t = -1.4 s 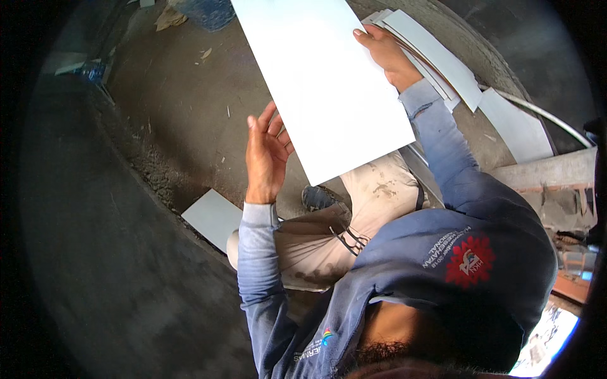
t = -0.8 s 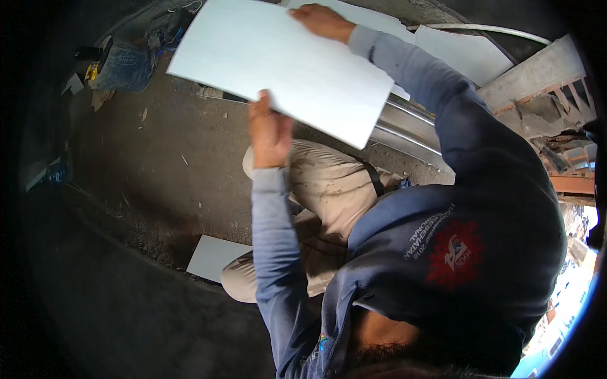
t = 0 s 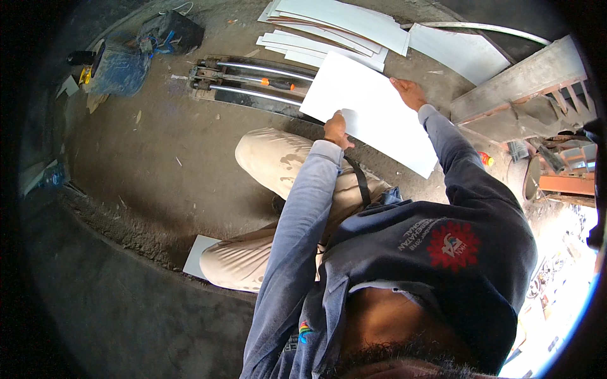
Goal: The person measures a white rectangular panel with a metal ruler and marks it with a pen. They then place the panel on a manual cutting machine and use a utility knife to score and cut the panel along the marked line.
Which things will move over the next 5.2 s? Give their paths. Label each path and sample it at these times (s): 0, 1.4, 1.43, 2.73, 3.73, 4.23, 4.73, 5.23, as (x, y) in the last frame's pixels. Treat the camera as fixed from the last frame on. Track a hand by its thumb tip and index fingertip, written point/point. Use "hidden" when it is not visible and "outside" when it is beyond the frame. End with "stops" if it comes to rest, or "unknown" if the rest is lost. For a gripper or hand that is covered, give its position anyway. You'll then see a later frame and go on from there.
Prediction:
white rectangular tile panel: (372, 109) (366, 111) (366, 111) (330, 73) stops
white rectangular tile panel: (197, 256) (197, 256) (197, 256) (216, 244) (169, 239) (147, 209) (177, 139) (186, 147)
left hand: (338, 110)/(340, 114) (331, 111)/(326, 118) (330, 110)/(323, 117) (261, 258)/(260, 261) (167, 269)/(170, 266) (142, 294)/(144, 283) (130, 218)/(137, 215) (138, 223)/(146, 218)
right hand: (391, 79)/(394, 81) (376, 80)/(381, 85) (377, 80)/(381, 84) (213, 152)/(212, 152) (255, 153)/(256, 146) (187, 105)/(189, 89) (214, 59)/(222, 64) (210, 75)/(213, 82)

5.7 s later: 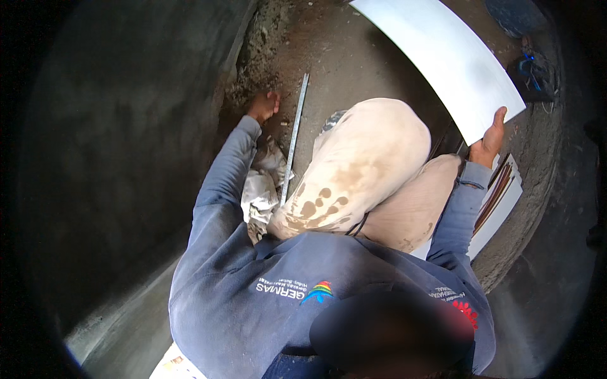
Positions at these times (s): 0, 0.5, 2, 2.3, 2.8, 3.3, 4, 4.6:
white rectangular tile panel: (453, 59) (465, 76) (432, 211) (418, 214) (420, 210) (421, 212) (422, 212) (418, 208)
flexible metal ruler strip: (295, 135) (312, 83) (467, 137) (456, 139) (457, 141) (451, 141) (454, 144) (458, 138)
left hand: (279, 93)/(280, 97) (297, 126)/(290, 128) (457, 134)/(454, 135) (451, 139)/(447, 137) (456, 146)/(451, 144) (455, 153)/(450, 153) (455, 153)/(450, 154) (458, 141)/(453, 142)
right hand: (503, 108)/(491, 98) (507, 121)/(496, 110) (406, 271)/(402, 262) (399, 272)/(395, 267) (395, 268)/(392, 266) (392, 271)/(391, 271) (391, 271)/(392, 271) (363, 269)/(366, 267)

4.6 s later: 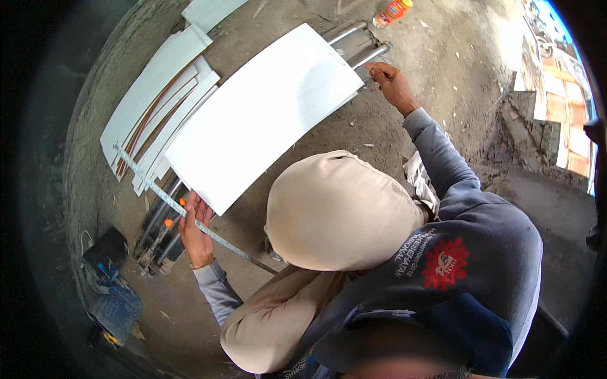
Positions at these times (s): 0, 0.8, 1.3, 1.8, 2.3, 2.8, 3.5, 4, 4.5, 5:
white rectangular tile panel: (261, 116) (262, 108) (259, 110) (247, 125) (242, 134) (255, 131) (196, 105) (150, 76) (167, 30) (190, 89)
flexible metal ruler strip: (188, 215) (175, 212) (186, 217) (208, 224) (212, 220) (221, 216) (145, 214) (133, 244) (132, 236) (141, 259)
left hand: (187, 205)/(193, 193) (181, 205)/(189, 194) (183, 205)/(192, 193) (187, 201)/(194, 187) (188, 198)/(195, 184) (207, 193)/(213, 185) (171, 248)/(194, 227) (179, 260)/(181, 232) (167, 255)/(169, 234) (146, 253)/(143, 222)
right hand: (373, 71)/(367, 68) (352, 83)/(353, 68) (298, 40)/(308, 20) (290, 90)/(285, 69) (317, 125)/(311, 136) (314, 112)/(305, 119) (285, 39)/(270, 37) outside/(200, 7) outside (184, 7)/(202, 24)

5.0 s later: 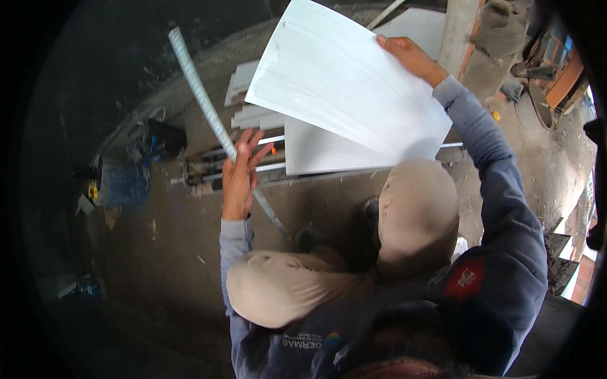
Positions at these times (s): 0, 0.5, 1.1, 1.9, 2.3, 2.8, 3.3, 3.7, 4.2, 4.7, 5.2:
white rectangular tile panel: (346, 87) (366, 138) (364, 143) (365, 143) (369, 146) (372, 145) (373, 143) (374, 141) (380, 145) stops
flexible metal ruler strip: (228, 147) (286, 163) (288, 164) (285, 167) (287, 170) (288, 171) (292, 168) (296, 164) (313, 162) (285, 155) (271, 108)
left hand: (242, 143)/(250, 131) (301, 178)/(304, 173) (303, 179)/(305, 176) (302, 182)/(301, 179) (304, 185)/(303, 183) (305, 187)/(305, 184) (305, 185)/(305, 183) (302, 182)/(305, 180) (313, 180)/(317, 177) (281, 164)/(285, 167) (271, 113)/(274, 118)
right hand: (377, 40)/(375, 57) (353, 98)/(362, 98) (349, 108)/(357, 107) (351, 108)/(359, 107) (352, 110)/(360, 108) (350, 112)/(359, 109) (380, 115)/(389, 104) (441, 127)/(446, 125) (453, 126)/(455, 128) (408, 126)/(404, 120) (311, 152)/(306, 129)

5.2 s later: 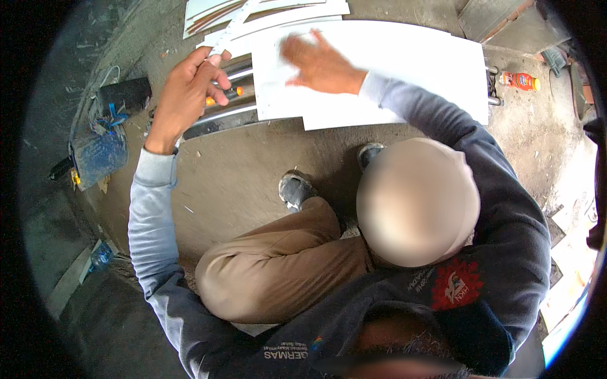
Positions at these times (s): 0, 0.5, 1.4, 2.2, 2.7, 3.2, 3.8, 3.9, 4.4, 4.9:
flexible metal ruler strip: (220, 47) (294, 60) (305, 40) (319, 40) (317, 38) (306, 39) (307, 40) stops
left hand: (218, 57)/(227, 58) (281, 65)/(280, 78) (287, 45)/(286, 51) (279, 47)/(278, 52) (283, 46)/(280, 51) (286, 42)/(282, 46) stops
right hand: (290, 89)/(284, 58) (423, 38)/(418, 35) (428, 39)/(423, 39) (422, 44)/(421, 39) (421, 42)/(422, 35) (425, 41)/(425, 34) (426, 42)/(426, 34) (426, 42)/(425, 34) (427, 42)/(427, 35) (426, 41)/(429, 40)

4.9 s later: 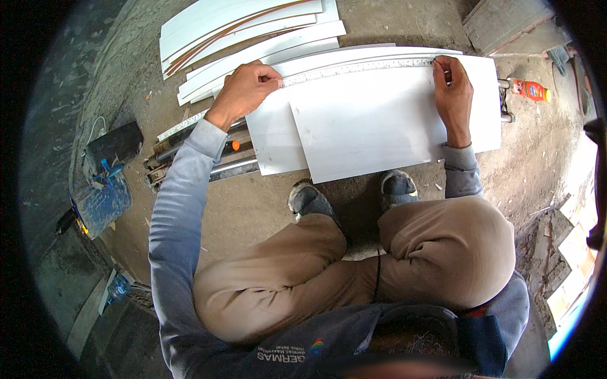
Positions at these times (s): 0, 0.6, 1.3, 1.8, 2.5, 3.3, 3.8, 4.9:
flexible metal ruler strip: (305, 77) (306, 76) (307, 76) (303, 76) (306, 77) (312, 76) (313, 76) (326, 72)
right hand: (436, 63)/(438, 60) (436, 65)/(437, 61) (435, 65)/(437, 60) (437, 64)/(434, 54) (441, 62)/(438, 53) (445, 61)/(443, 54) (448, 62)/(445, 54) (458, 62)/(456, 53)

